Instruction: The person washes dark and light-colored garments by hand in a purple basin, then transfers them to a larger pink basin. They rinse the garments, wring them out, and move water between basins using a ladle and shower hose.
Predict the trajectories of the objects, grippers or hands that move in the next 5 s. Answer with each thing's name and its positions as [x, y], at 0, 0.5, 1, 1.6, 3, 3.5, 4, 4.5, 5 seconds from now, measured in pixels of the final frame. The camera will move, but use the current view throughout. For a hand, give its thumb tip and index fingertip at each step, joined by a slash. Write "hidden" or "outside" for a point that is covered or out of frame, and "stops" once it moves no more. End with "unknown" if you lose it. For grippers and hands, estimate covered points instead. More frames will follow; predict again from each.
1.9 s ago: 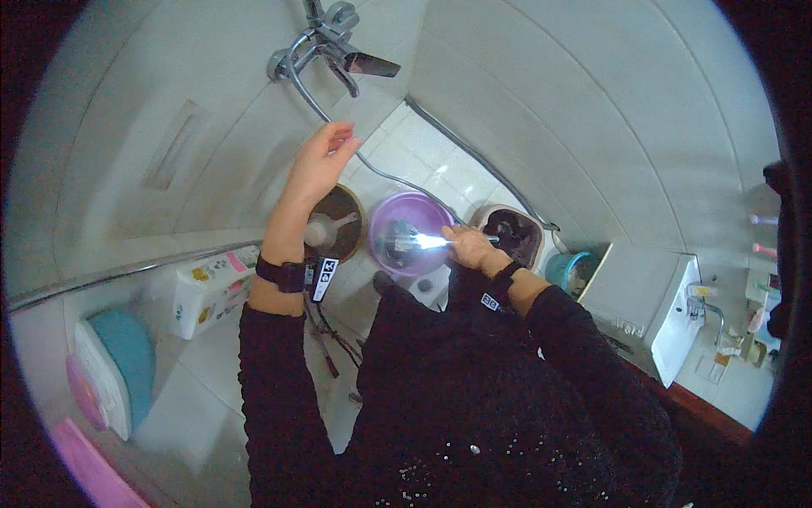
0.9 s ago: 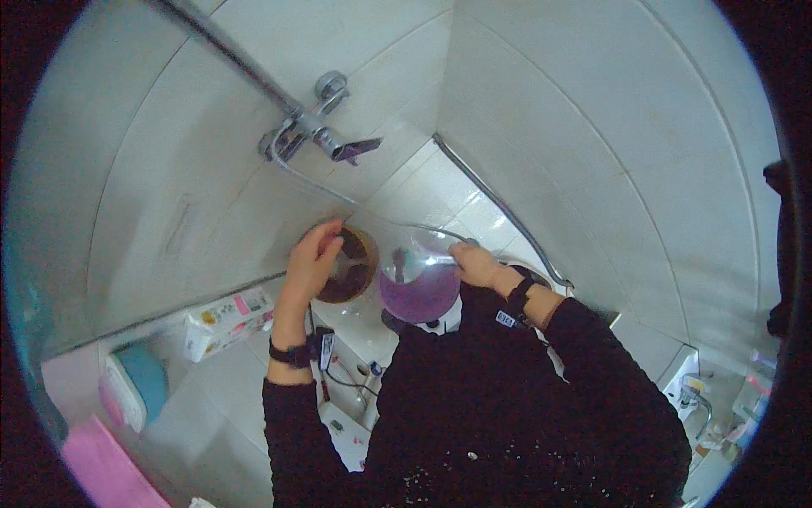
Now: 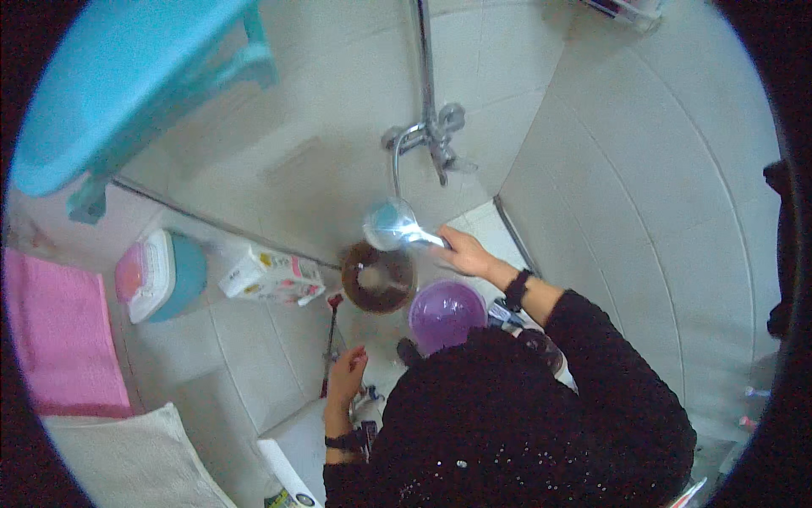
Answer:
chrome shower head: [398, 227] [663, 113] [679, 111] hidden hidden hidden hidden hidden hidden
purple plastic bucket: [448, 316] [448, 316] [448, 316] [448, 316] [448, 316] [448, 316] [456, 320] [487, 297] [467, 294]
left hand: [363, 358]/[361, 350] [368, 346]/[365, 337] [373, 332]/[368, 321] [373, 314]/[369, 305] [349, 385]/[347, 377] [356, 403]/[355, 397] [385, 433]/[383, 428] [391, 433]/[390, 425] [389, 421]/[386, 414]
right hand: [431, 252]/[438, 242] [621, 140]/[624, 148] [635, 88]/[628, 95] unknown

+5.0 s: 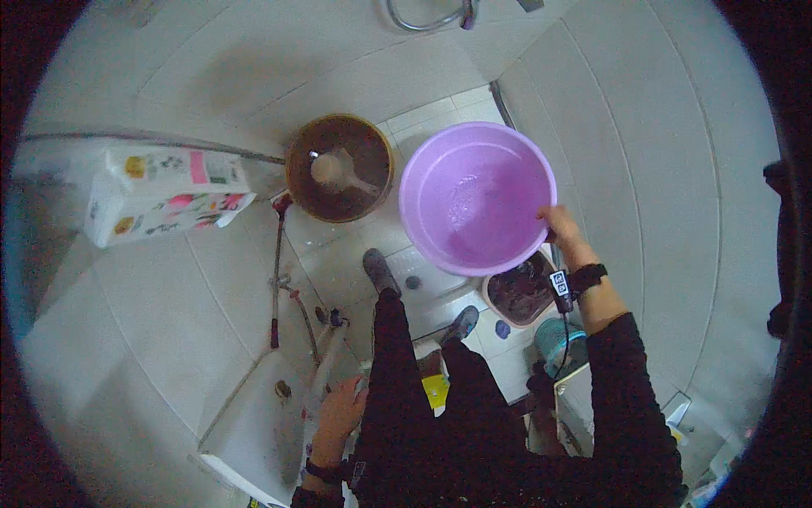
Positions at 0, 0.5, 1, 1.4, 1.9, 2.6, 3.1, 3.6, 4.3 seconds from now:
purple plastic bucket: [477, 199] [430, 169] [420, 136] [426, 133] [451, 145] [478, 180] [494, 220] [456, 249] [359, 286]
left hand: [364, 392]/[356, 379] [362, 405]/[354, 390] [348, 415]/[341, 402] [348, 411]/[341, 399] [348, 409]/[341, 396] [347, 406]/[342, 392] [352, 397]/[345, 382] [391, 424]/[385, 412] [394, 425]/[390, 413]
right hand: [536, 213]/[535, 212] [485, 111]/[450, 68] [367, 96]/[362, 89] [358, 100]/[354, 92] [389, 105]/[383, 94] [447, 106]/[428, 82] [531, 175]/[529, 150] [502, 269]/[503, 266] [400, 308]/[407, 293]

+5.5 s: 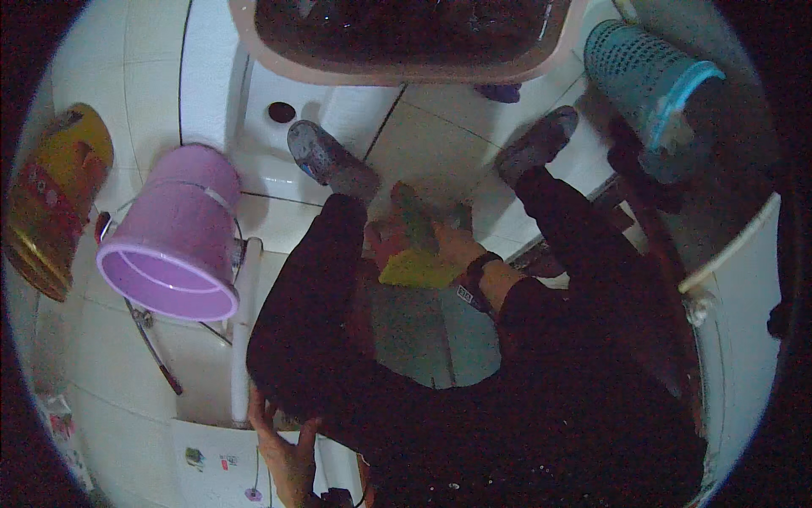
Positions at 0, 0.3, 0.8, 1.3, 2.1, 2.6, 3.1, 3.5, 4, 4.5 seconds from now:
pink wash basin: [406, 28] [406, 28] [406, 28] outside [409, 19] [408, 79] [407, 86] [403, 74] [407, 91] [404, 91]
small yellow-green stool: [419, 251] [401, 255] [399, 234] [412, 243] [412, 243] hidden hidden hidden hidden hidden
small blue cloth: [499, 93] [499, 93] [499, 93] [499, 93] [499, 93] [499, 93] [499, 93] [499, 93] [499, 93] [514, 75]
left hand: [319, 421]/[259, 385] [288, 397]/[219, 367] [282, 339]/[203, 326] [265, 372]/[205, 380] [336, 158]/[338, 132] [399, 113]/[376, 80] [409, 132]/[394, 106] [412, 145]/[381, 115] [422, 179]/[393, 156] [394, 164]/[399, 154]
right hand: [437, 263]/[435, 225] [415, 267]/[410, 244] [405, 226]/[405, 218] [428, 65]/[421, 54] [410, 119]/[411, 114] [412, 170]/[413, 166] [424, 172]/[423, 165] [581, 69]/[581, 60] [495, 74]/[475, 66] [510, 69]/[502, 71]

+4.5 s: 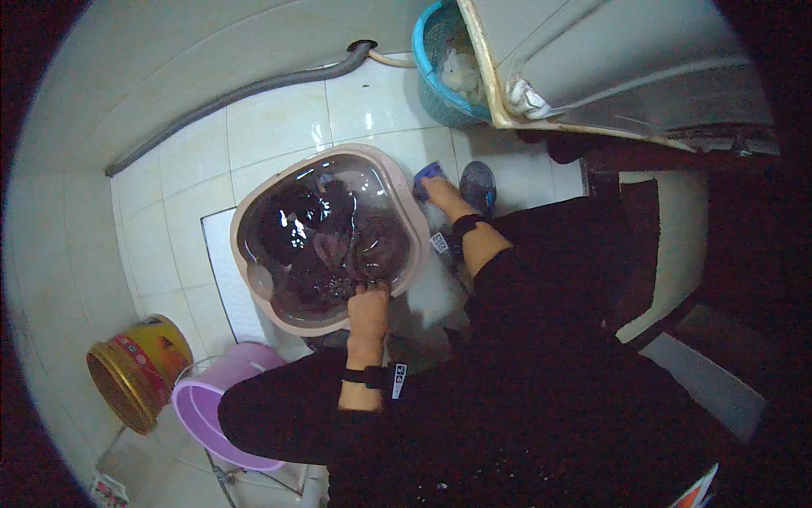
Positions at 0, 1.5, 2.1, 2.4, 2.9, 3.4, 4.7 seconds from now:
dark wet garment: hidden [337, 217] [309, 236] [312, 234] [314, 222] [325, 226] [318, 222]
left hand: [380, 298]/[380, 290] [383, 257]/[372, 253] [288, 263]/[319, 245] [298, 253]/[321, 246] [357, 246]/[337, 243] [331, 248]/[323, 246] [286, 254]/[284, 251]
right hand: [419, 176]/[424, 184] [354, 213]/[358, 201] [317, 291]/[330, 283] [309, 247]/[330, 252] [347, 235]/[325, 219] [341, 219]/[342, 219] [329, 183]/[338, 176]

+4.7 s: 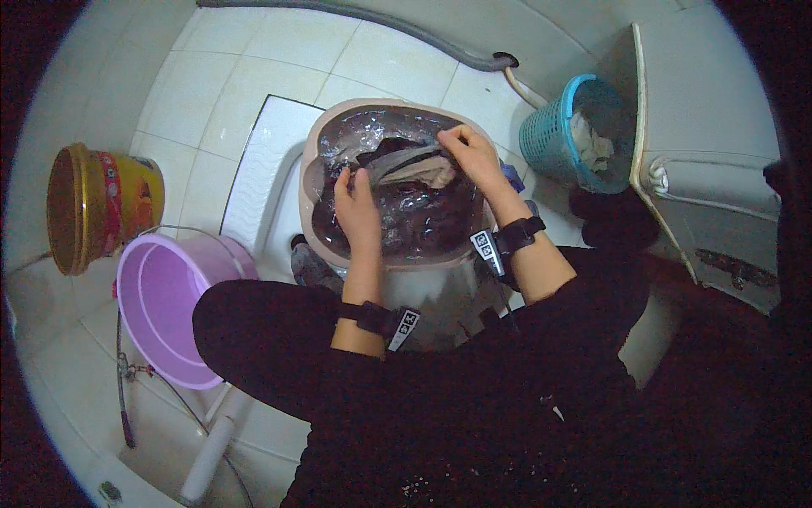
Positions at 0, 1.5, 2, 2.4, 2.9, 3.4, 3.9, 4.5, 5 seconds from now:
dark wet garment: [403, 165] [415, 178] [406, 147] [396, 160] [399, 162] [419, 146] [387, 162] [394, 178] [414, 159]
left hand: [358, 173]/[349, 171] [400, 192]/[402, 177] [379, 180]/[368, 157] [375, 191]/[360, 177] [383, 196]/[374, 184] [401, 191]/[375, 165] [396, 197]/[376, 187] [402, 216]/[390, 203] [432, 196]/[358, 145]
right hand: [439, 141]/[442, 141] [435, 206]/[433, 186] [421, 161]/[425, 138] [397, 185]/[388, 171] [408, 187]/[395, 175] [471, 116]/[441, 91] [415, 151]/[383, 128] [411, 188]/[395, 180] [458, 150]/[409, 127]

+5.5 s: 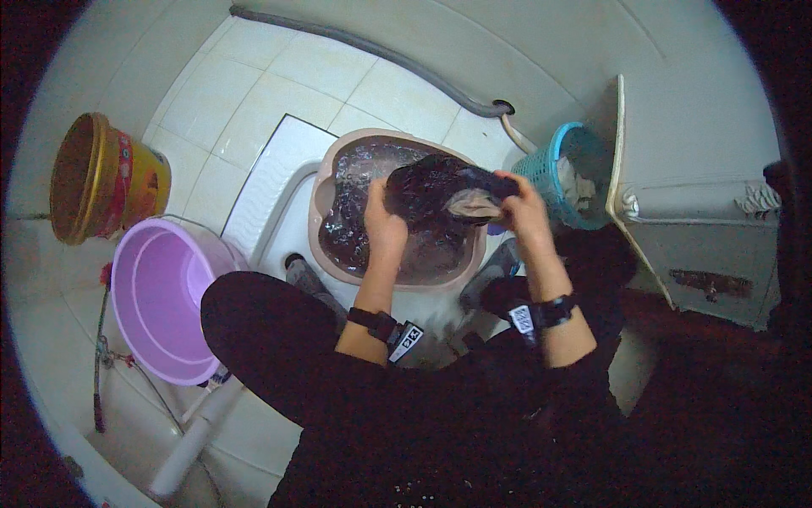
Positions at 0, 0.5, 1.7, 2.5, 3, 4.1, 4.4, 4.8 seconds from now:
dark wet garment: [444, 190] [439, 223] [398, 189] [409, 201] [420, 233] [402, 208] [430, 200] [446, 203]
left hand: [407, 200]/[399, 179] [425, 228]/[439, 206] [403, 252]/[395, 226] [387, 218]/[389, 220] [387, 188]/[402, 179] [424, 194]/[400, 178] [439, 187]/[424, 164] [449, 193]/[427, 170]
right hand: [501, 205]/[494, 178] [459, 191]/[418, 220] [411, 214]/[418, 191] [419, 208]/[420, 204] [431, 238]/[417, 238] [411, 231]/[424, 201] [462, 185]/[425, 188] [474, 181]/[462, 174]

